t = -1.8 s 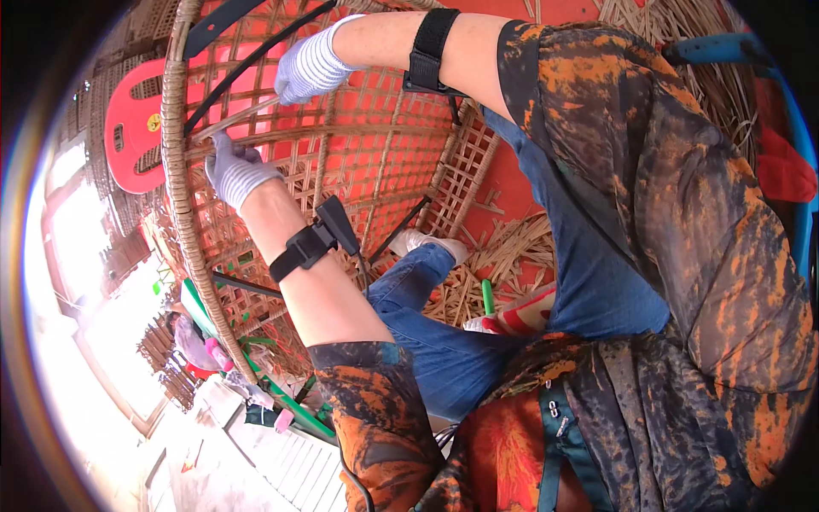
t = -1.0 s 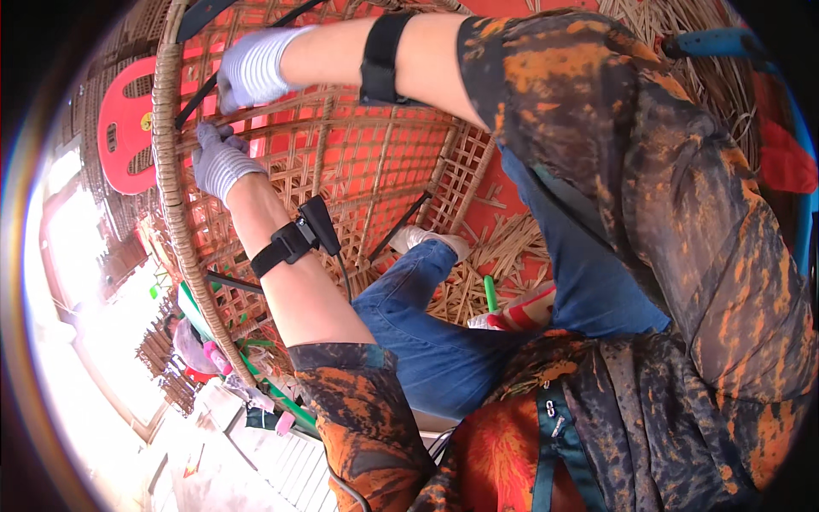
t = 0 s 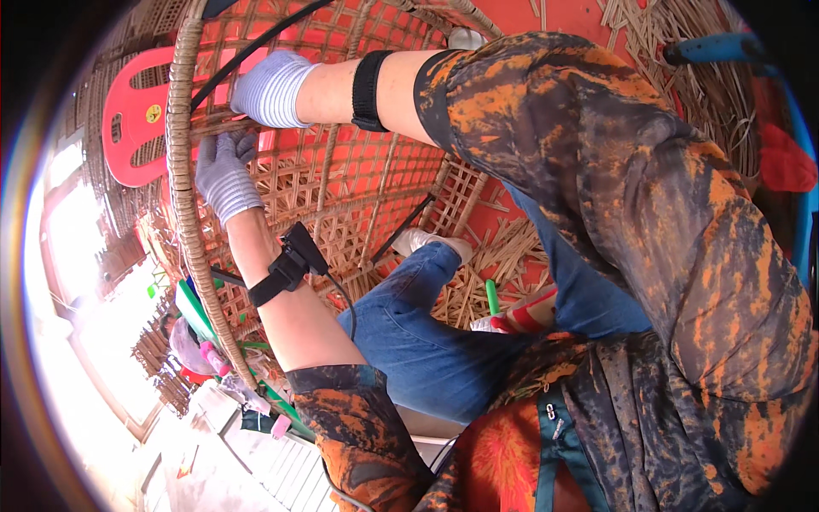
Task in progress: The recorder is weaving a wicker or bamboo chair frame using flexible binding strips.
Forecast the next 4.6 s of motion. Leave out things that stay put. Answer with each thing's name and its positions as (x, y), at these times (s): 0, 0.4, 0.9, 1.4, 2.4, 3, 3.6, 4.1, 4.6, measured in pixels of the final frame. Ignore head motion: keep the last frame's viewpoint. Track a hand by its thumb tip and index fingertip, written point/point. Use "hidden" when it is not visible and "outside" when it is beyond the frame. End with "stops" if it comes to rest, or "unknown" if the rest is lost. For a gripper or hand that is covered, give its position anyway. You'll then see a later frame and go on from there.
long tan binding strip: (228, 124) (247, 120) (253, 117) (258, 118) (317, 146) (407, 317) (496, 289) (476, 279) (476, 287)
left hand: (221, 132)/(224, 127) (231, 123)/(235, 122) (255, 124)/(256, 120) (264, 129)/(265, 131) (371, 167)/(367, 165) (431, 457)/(466, 473) (277, 208)/(272, 195) (213, 125)/(205, 121) (197, 125)/(202, 115)
right hand: (262, 104)/(249, 105) (262, 112)/(258, 112) (264, 113)/(265, 118) (268, 110)/(272, 118) (207, 155)/(234, 157) (231, 111)/(237, 106) (240, 105)/(232, 103) (207, 114)/(194, 109) (202, 111)/(204, 99)

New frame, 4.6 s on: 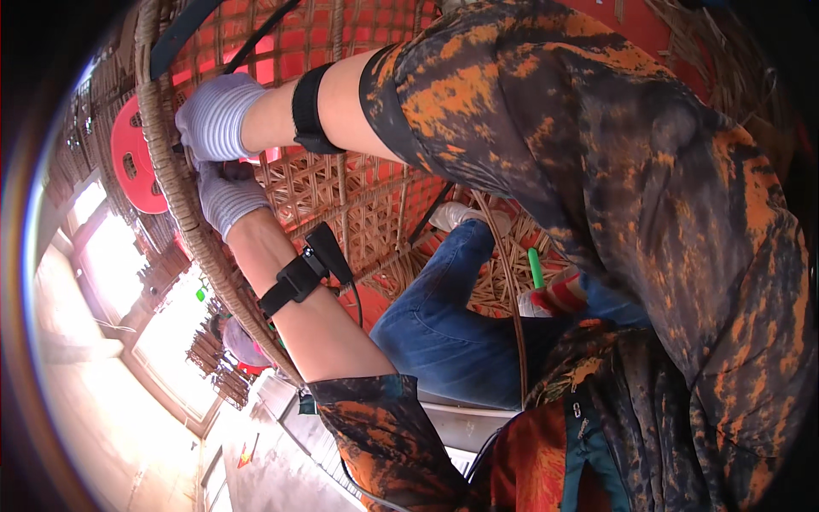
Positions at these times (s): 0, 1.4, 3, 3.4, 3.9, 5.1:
woven wicker chair frame: (335, 179) (349, 118) (343, 163) (343, 170) (350, 166) (344, 171)
long tan binding strip: (507, 269) hidden (497, 252) (364, 269) (367, 271) (340, 265)
left hand: (203, 155)/(206, 144) (220, 104)/(228, 96) (228, 173)/(215, 170) (397, 309)/(396, 309) (398, 426)/(384, 425) (213, 151)/(216, 162)
right hand: (201, 146)/(202, 132) (235, 91)/(244, 78) (216, 179)/(223, 166) (234, 175)/(229, 162) (224, 160)/(219, 149) (208, 178)/(220, 154)

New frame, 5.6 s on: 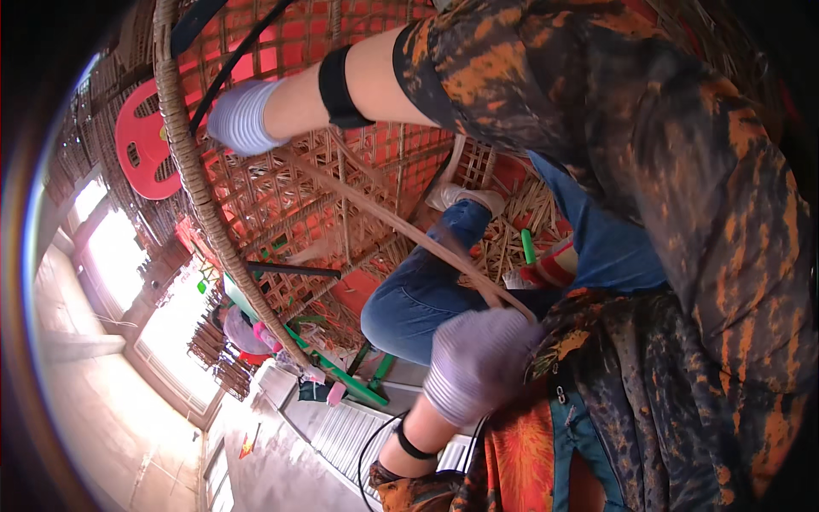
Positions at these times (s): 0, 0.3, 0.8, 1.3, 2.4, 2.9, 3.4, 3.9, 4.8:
long tan binding strip: (416, 237) (323, 112) (366, 126) (393, 286) (387, 108) (387, 301) (372, 303) (362, 115) (389, 318)
left hand: (510, 328)/(510, 322) (244, 179)/(242, 165) (236, 144)/(230, 143) (517, 380)/(513, 373) (246, 151)/(248, 151) (492, 410)/(489, 417) (473, 402)/(479, 402) (251, 153)/(246, 143) (502, 425)/(506, 426)
right hand: (220, 162)/(227, 142) (225, 135)/(230, 120) (236, 131)/(243, 124) (236, 172)/(216, 153) (227, 142)/(253, 140) (243, 101)/(254, 90) (243, 145)/(249, 132) (245, 129)/(259, 135) (264, 152)/(254, 127)

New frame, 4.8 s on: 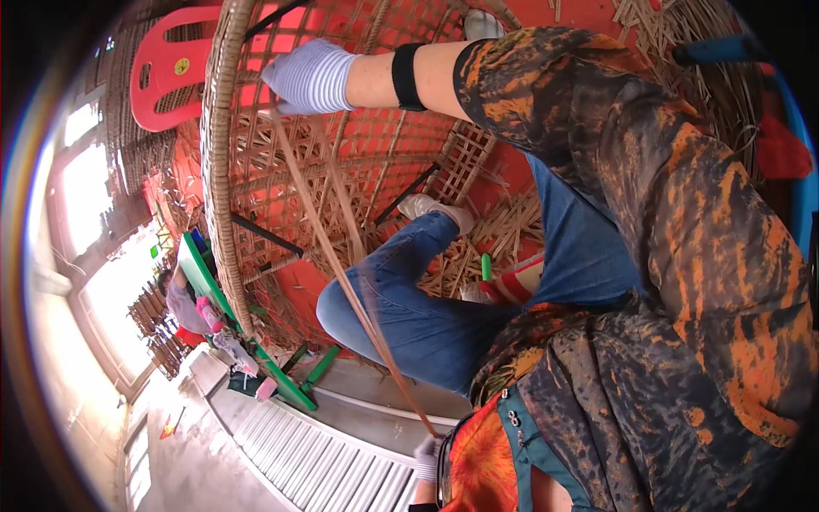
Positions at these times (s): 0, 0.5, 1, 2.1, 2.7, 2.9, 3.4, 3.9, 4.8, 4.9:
woven wicker chair frame: (340, 134) (348, 116) (340, 120) (343, 119) (343, 120) (348, 112) (339, 125) (348, 114) (345, 114) (340, 121)
long tan binding strip: (352, 294) (375, 199) (366, 193) (395, 218) (421, 157) (433, 115) (442, 65) (335, 58) (423, 176) (418, 207)
left hand: (440, 437)/(444, 439) (395, 410)/(390, 404) (284, 76)/(280, 74) (489, 354)/(479, 355) (516, 283)/(512, 277) (360, 140)/(353, 129) (291, 65)/(285, 67) (294, 62)/(294, 64) (503, 301)/(495, 304) (507, 330)/(501, 331)
right hand: (285, 96)/(283, 72) (278, 59)/(285, 65) (274, 64)/(283, 68) (288, 76)/(291, 66) (280, 76)/(292, 61) (288, 60)/(299, 59) (304, 46)/(305, 43) (308, 58)/(319, 55) (320, 84)/(324, 70) (318, 81)/(319, 71)

